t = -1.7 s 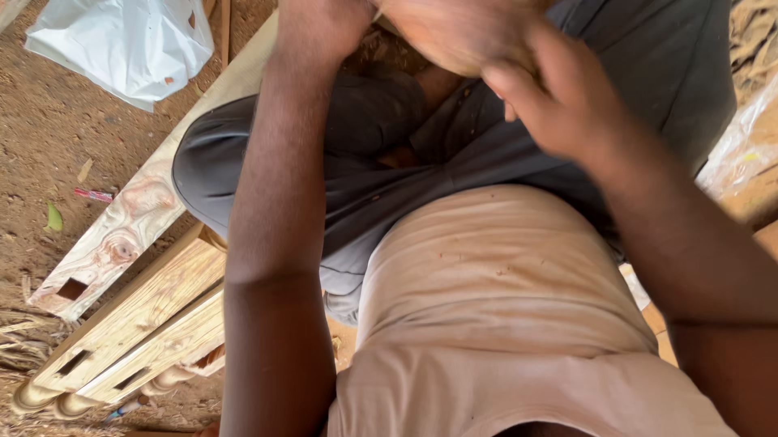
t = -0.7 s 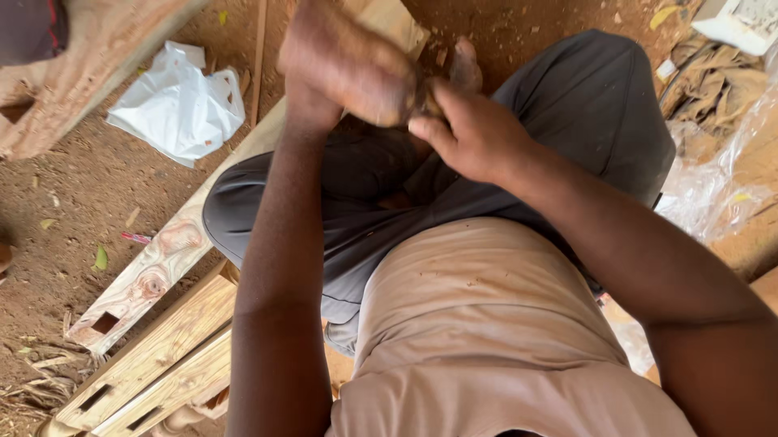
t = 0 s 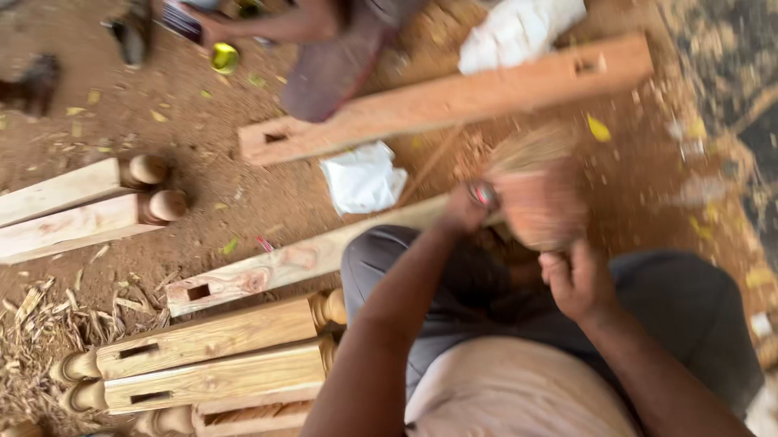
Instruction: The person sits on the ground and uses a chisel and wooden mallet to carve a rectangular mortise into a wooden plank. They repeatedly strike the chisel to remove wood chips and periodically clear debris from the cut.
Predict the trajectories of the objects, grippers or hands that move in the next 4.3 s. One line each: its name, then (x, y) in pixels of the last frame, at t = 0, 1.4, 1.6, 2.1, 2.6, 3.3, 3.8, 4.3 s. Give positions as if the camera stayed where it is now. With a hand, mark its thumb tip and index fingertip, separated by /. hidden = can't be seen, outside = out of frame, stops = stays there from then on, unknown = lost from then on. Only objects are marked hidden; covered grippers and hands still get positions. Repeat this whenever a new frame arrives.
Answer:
wooden mallet: (543, 206) (659, 230) (653, 227) (650, 235) (661, 266) (679, 241) (685, 245) (683, 247)
chisel with green and red handle: (481, 194) (464, 182) (479, 205) (472, 208) (464, 211) (472, 176) (486, 187) (500, 198)
pale mortised plank with swirled pink grain: (334, 249) (327, 238) (337, 249) (333, 272) (336, 247) stops
left hand: (503, 197)/(503, 189) (484, 199)/(482, 181) (493, 218)/(486, 196) (517, 229)/(507, 217) (487, 218)/(489, 211) (495, 187)/(491, 174) (508, 199)/(504, 188) (514, 213)/(513, 201)
right hand: (552, 244)/(554, 235) (662, 268)/(665, 279) (654, 257)/(661, 268) (646, 262)/(663, 245) (672, 311)/(677, 326) (680, 283)/(681, 290) (686, 287)/(688, 293) (682, 286)/(687, 297)

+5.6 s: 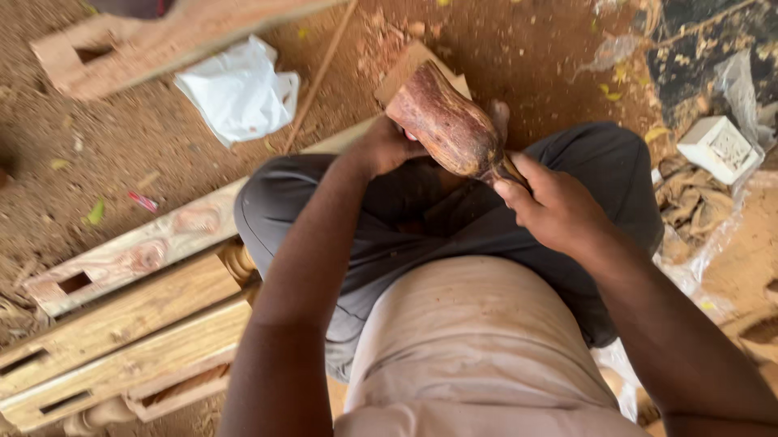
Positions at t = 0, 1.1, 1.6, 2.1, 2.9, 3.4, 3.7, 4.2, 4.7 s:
wooden mallet: (457, 134) (684, 40) (561, 148) (586, 144) (558, 126) (650, 160) (516, 151) (559, 164) (481, 139)
chisel with green and red handle: (408, 132) (415, 135) (408, 135) (396, 94) (435, 120) (441, 132) (437, 139) (425, 108) (425, 115)
left hand: (436, 154)/(435, 118) (428, 160)/(428, 148) (429, 152)/(424, 136) (423, 98)/(415, 81) (455, 139)/(453, 123) (450, 163)/(458, 144) (449, 159)/(451, 140) (450, 119)/(451, 105) (459, 136)/(460, 121)
right hand: (499, 192)/(504, 166) (639, 194)/(604, 162) (582, 198)/(581, 201) (590, 198)/(598, 203) (536, 202)/(530, 189) (595, 204)/(579, 170) (542, 201)/(538, 205) (566, 214)/(567, 220) (506, 199)/(512, 188)

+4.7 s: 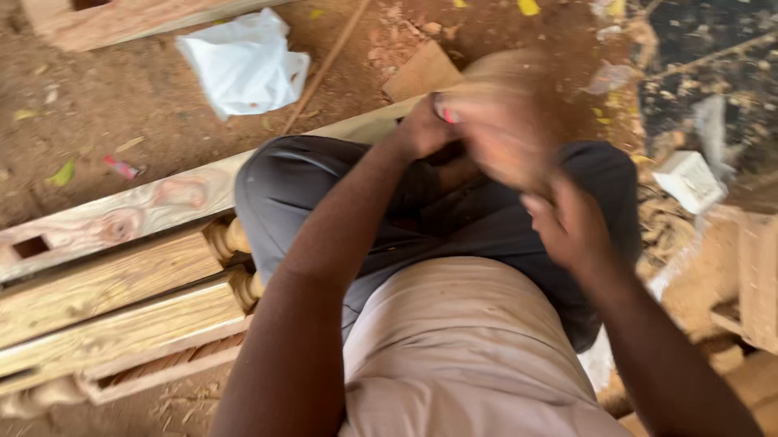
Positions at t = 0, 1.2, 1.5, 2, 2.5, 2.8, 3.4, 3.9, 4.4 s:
wooden mallet: (511, 136) (547, 167) (549, 164) (505, 138) (480, 104) (479, 106) (555, 174) (552, 169) (558, 137)
chisel with green and red handle: (446, 112) (432, 99) (440, 108) (439, 111) (438, 115) (440, 112) (448, 112) (402, 60) (440, 66)
left hand: (477, 136)/(479, 122) (445, 121)/(444, 104) (450, 128)/(451, 113) (449, 120)/(451, 105) (459, 126)/(463, 104) (460, 120)/(465, 96) (454, 137)/(454, 122) (411, 75)/(414, 45) (455, 80)/(446, 50)
right hand: (531, 195)/(533, 186) (558, 224)/(570, 206) (558, 223)/(571, 205) (534, 204)/(545, 171) (517, 173)/(521, 160) (509, 166)/(518, 153) (578, 226)/(572, 230) (568, 221)/(574, 218) (565, 196)/(570, 200)

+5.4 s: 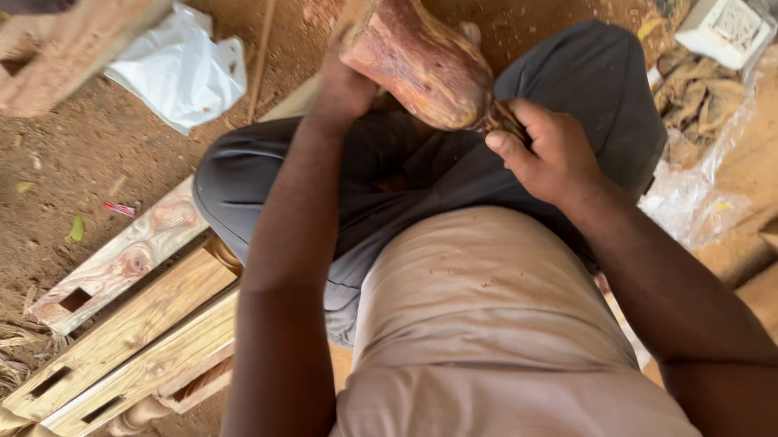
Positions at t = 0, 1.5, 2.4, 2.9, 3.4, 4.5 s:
wooden mallet: (435, 75) (494, 23) (613, 38) (598, 15) (598, 21) (608, 10)
chisel with green and red handle: hidden (447, 91) (594, 76) (571, 69) (576, 75) (581, 67)
pale mortised plank with swirled pink grain: (201, 182) (201, 182) (233, 247) (219, 230) (218, 215) (214, 205)
left hand: (394, 61)/(397, 36) (456, 92)/(455, 77) (378, 140)/(351, 123) (387, 104)/(325, 71) (372, 70)/(343, 66) (321, 89)/(297, 63)
right hand: (490, 135)/(497, 118) (499, 100)/(456, 74) (606, 86)/(579, 92) (591, 84)/(565, 85) (590, 79)/(562, 83) (599, 83)/(571, 83)

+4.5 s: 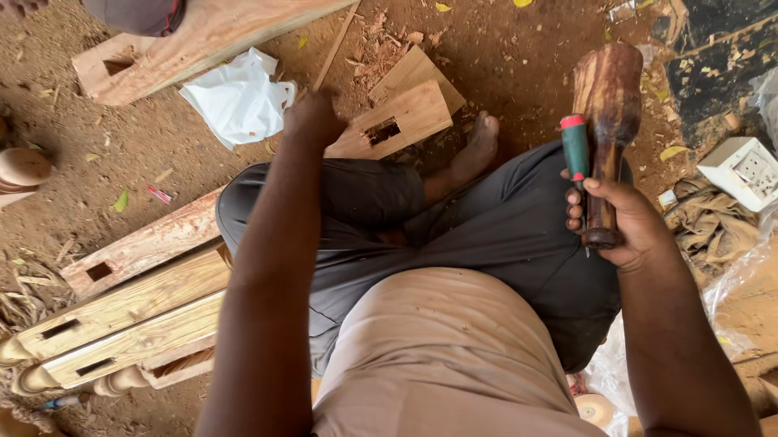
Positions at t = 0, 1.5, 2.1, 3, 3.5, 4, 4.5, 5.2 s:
pale mortised plank with swirled pink grain: (231, 200) (218, 186) (215, 185) (215, 201) stops
left hand: (353, 126)/(339, 99) (368, 144)/(365, 105) (378, 116)/(362, 100) (359, 127)/(339, 126) (338, 118)/(322, 108) (342, 110)/(327, 106) (352, 117)/(343, 106) (377, 133)/(353, 106)

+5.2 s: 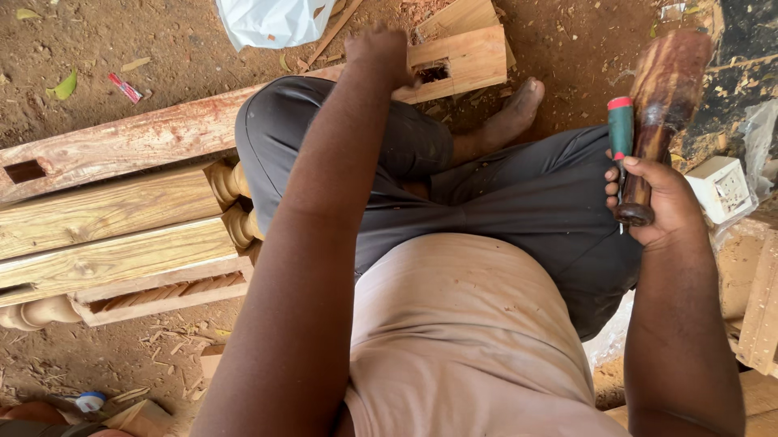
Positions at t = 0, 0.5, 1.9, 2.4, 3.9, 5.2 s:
wooden mallet: (661, 107) (662, 107) (572, 108) (572, 112) (569, 83) (481, 58)
chisel with green and red handle: (621, 143) (617, 144) (455, 22) (459, 36) (450, 39) (433, 46)
left hand: (419, 79)/(394, 42) (428, 75)/(408, 34) (490, 36)/(484, 27) (493, 53)/(489, 41) (479, 59)/(478, 45) (466, 66)/(465, 49)
right hand: (628, 163)/(612, 156) (619, 164)/(609, 159) (569, 179)/(559, 167) (567, 180)/(557, 168) (515, 163)/(534, 131) (524, 121)/(520, 99)

